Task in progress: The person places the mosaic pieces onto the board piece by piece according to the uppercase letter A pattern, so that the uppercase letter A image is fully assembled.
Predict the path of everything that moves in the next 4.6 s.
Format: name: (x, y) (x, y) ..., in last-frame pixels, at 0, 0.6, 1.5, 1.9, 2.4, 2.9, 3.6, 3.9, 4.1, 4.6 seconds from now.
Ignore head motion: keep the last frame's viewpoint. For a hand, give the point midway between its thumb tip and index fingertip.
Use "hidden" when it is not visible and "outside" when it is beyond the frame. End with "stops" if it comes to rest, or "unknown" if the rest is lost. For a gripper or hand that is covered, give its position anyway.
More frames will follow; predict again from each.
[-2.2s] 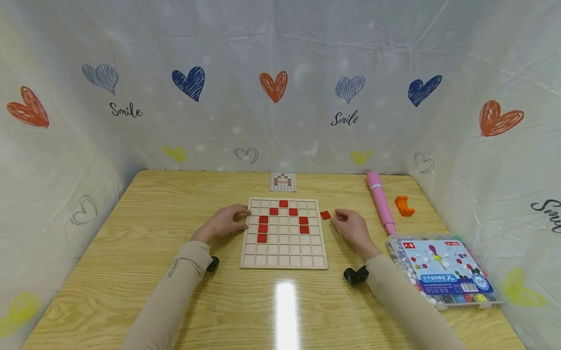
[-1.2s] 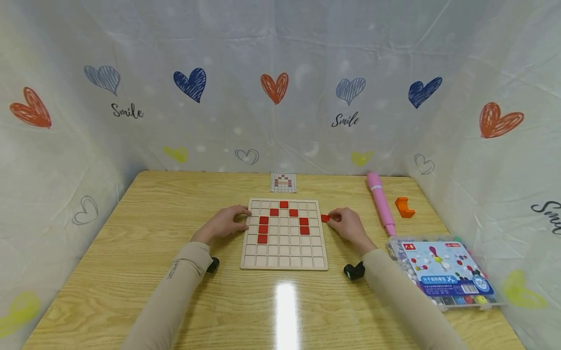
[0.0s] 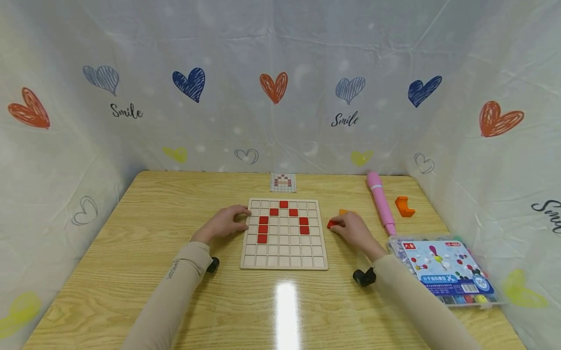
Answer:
red square mosaic tile: (330, 225) (326, 225) (306, 239) stops
right hand: (329, 224) (320, 226) (305, 239) stops

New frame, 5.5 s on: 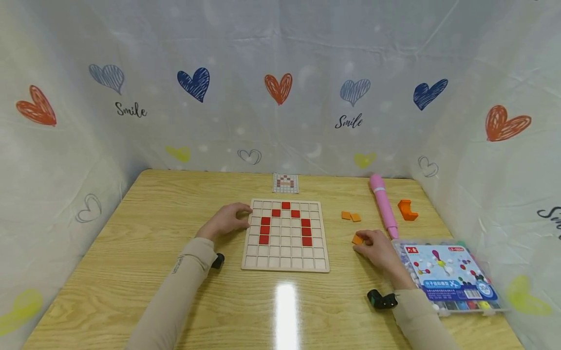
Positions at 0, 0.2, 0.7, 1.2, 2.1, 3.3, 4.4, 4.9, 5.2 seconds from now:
orange square mosaic tile: (357, 240) (357, 240) (356, 241) (351, 237) (315, 224) (276, 229) stops
right hand: (354, 241) (354, 241) (355, 241) (350, 236) (313, 225) (275, 229) (277, 224) (310, 216) (340, 220)

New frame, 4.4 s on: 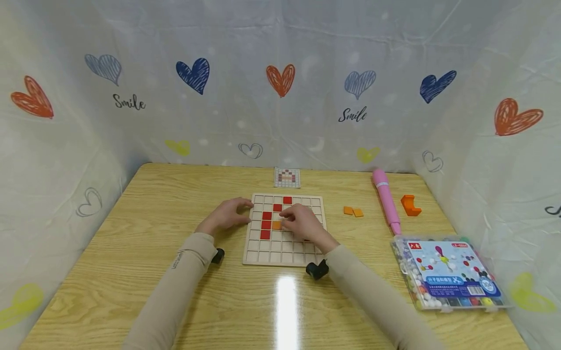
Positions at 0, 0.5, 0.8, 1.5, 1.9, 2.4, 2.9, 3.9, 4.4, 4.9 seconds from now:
orange square mosaic tile: (359, 212) (359, 212) (358, 212) (357, 212) (359, 212) (359, 213) (358, 215) (356, 223) (343, 220) (314, 222)
right hand: (278, 220) (312, 212) (343, 216) (356, 211) (357, 211) (357, 211) (357, 214) (355, 222) (343, 218) (312, 222)

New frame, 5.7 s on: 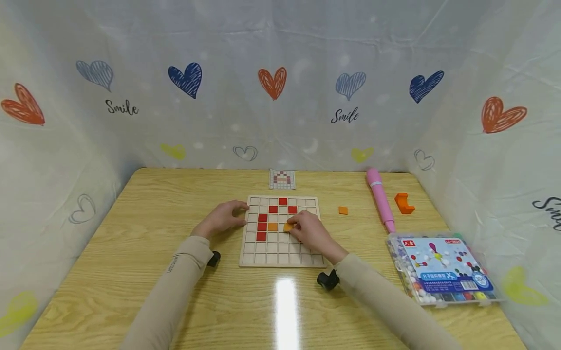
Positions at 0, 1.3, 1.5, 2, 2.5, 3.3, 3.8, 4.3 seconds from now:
right hand: (286, 227) (282, 226) (286, 223) (334, 212) (344, 209) stops

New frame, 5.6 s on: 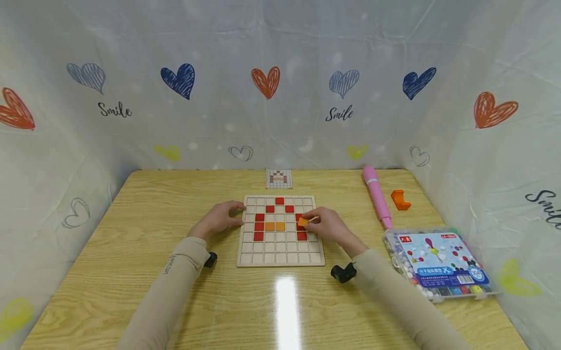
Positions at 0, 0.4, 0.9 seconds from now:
orange square mosaic tile: (302, 222) (294, 225) (290, 226)
right hand: (301, 222) (294, 225) (289, 227)

